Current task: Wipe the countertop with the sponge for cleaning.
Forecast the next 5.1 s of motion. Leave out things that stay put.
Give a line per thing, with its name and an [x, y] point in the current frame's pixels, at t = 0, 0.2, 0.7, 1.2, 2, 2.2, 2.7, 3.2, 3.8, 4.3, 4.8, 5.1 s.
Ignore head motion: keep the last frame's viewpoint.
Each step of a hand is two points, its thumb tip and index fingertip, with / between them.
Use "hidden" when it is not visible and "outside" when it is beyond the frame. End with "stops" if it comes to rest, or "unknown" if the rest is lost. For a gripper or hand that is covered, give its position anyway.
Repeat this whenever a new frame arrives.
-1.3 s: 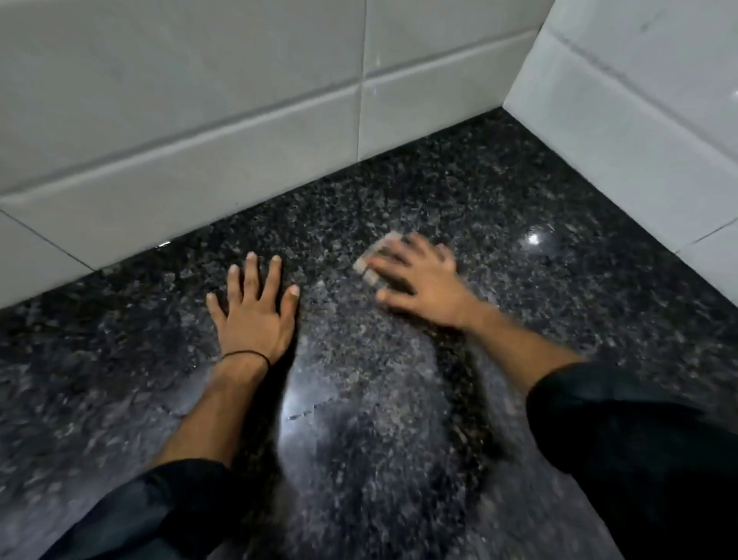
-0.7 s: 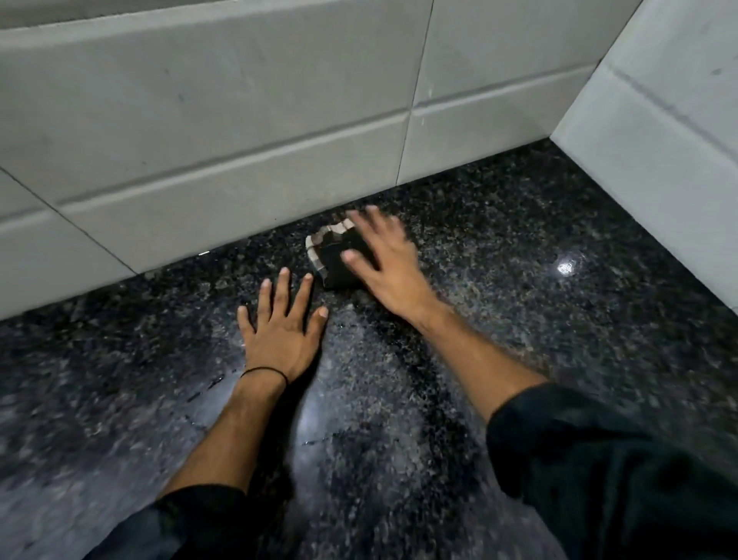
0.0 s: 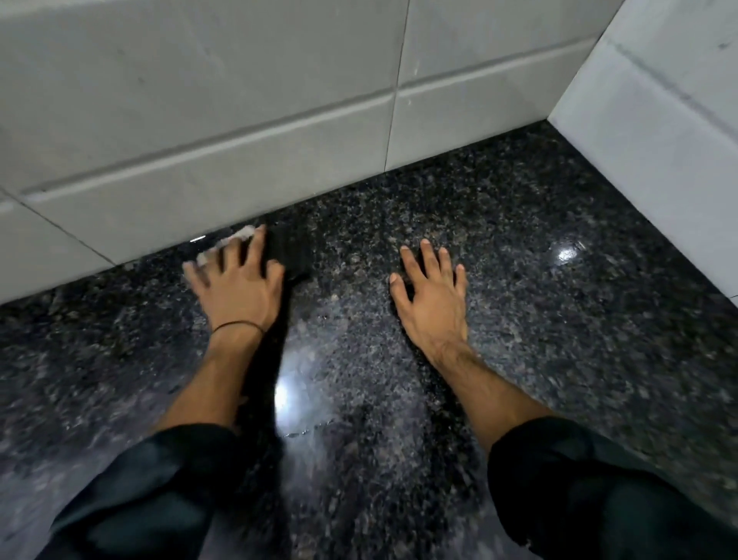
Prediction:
dark cloth sponge with checkered edge: [236, 259] [163, 287] [292, 347] [250, 444] [463, 405] [439, 318] [553, 314] [534, 392] outside outside outside outside
left hand: [274, 266]/[259, 236] [194, 287]/[176, 266] [336, 375]/[323, 340] [305, 463]/[279, 415] [494, 456]/[492, 390] [486, 343]/[453, 293] [585, 352]/[571, 305] [548, 441]/[553, 385] [571, 525]/[563, 469] [507, 491]/[503, 437] [562, 515]/[548, 456] [621, 550]/[609, 486]
right hand: [397, 277]/[407, 251] [397, 277]/[408, 250] [390, 300]/[394, 268] [348, 410]/[347, 366] [619, 438]/[631, 400] [646, 447]/[664, 413] [667, 451]/[674, 414] [675, 456]/[675, 418] [687, 501]/[679, 460] outside outside/[636, 516] outside

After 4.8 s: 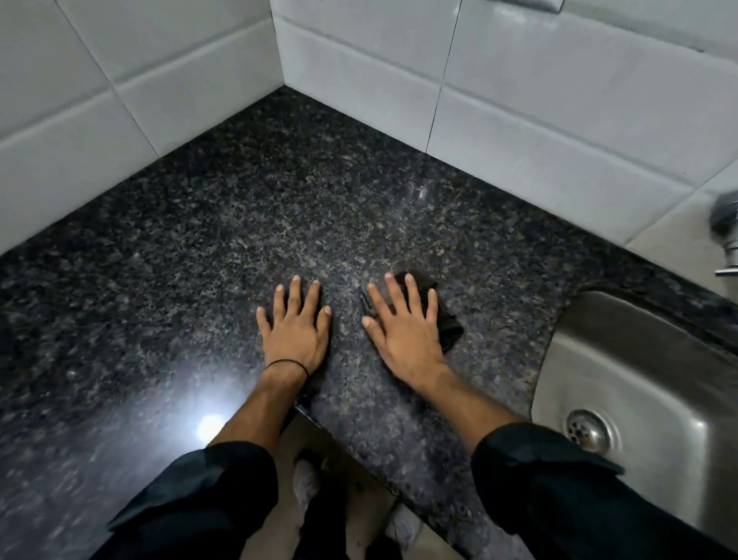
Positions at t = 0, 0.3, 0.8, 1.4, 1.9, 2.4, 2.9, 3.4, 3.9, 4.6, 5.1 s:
dark cloth sponge with checkered edge: [409, 309] [451, 324] [438, 312] [475, 295] [433, 202] [484, 217] [446, 418] [469, 502] outside outside outside
left hand: [326, 307]/[313, 281] [360, 306]/[350, 277] [365, 311]/[356, 282] [389, 300]/[374, 272] [388, 297]/[369, 269] [383, 298]/[361, 270] [369, 334]/[366, 302] [374, 433]/[374, 388] [504, 547]/[511, 490] outside outside
right hand: [367, 317]/[372, 286] [427, 343]/[410, 314] [403, 331]/[391, 304] [446, 306]/[438, 277] [404, 208]/[405, 193] [456, 220]/[458, 201] [423, 464]/[402, 427] [423, 534]/[418, 481] outside/[531, 554] outside outside

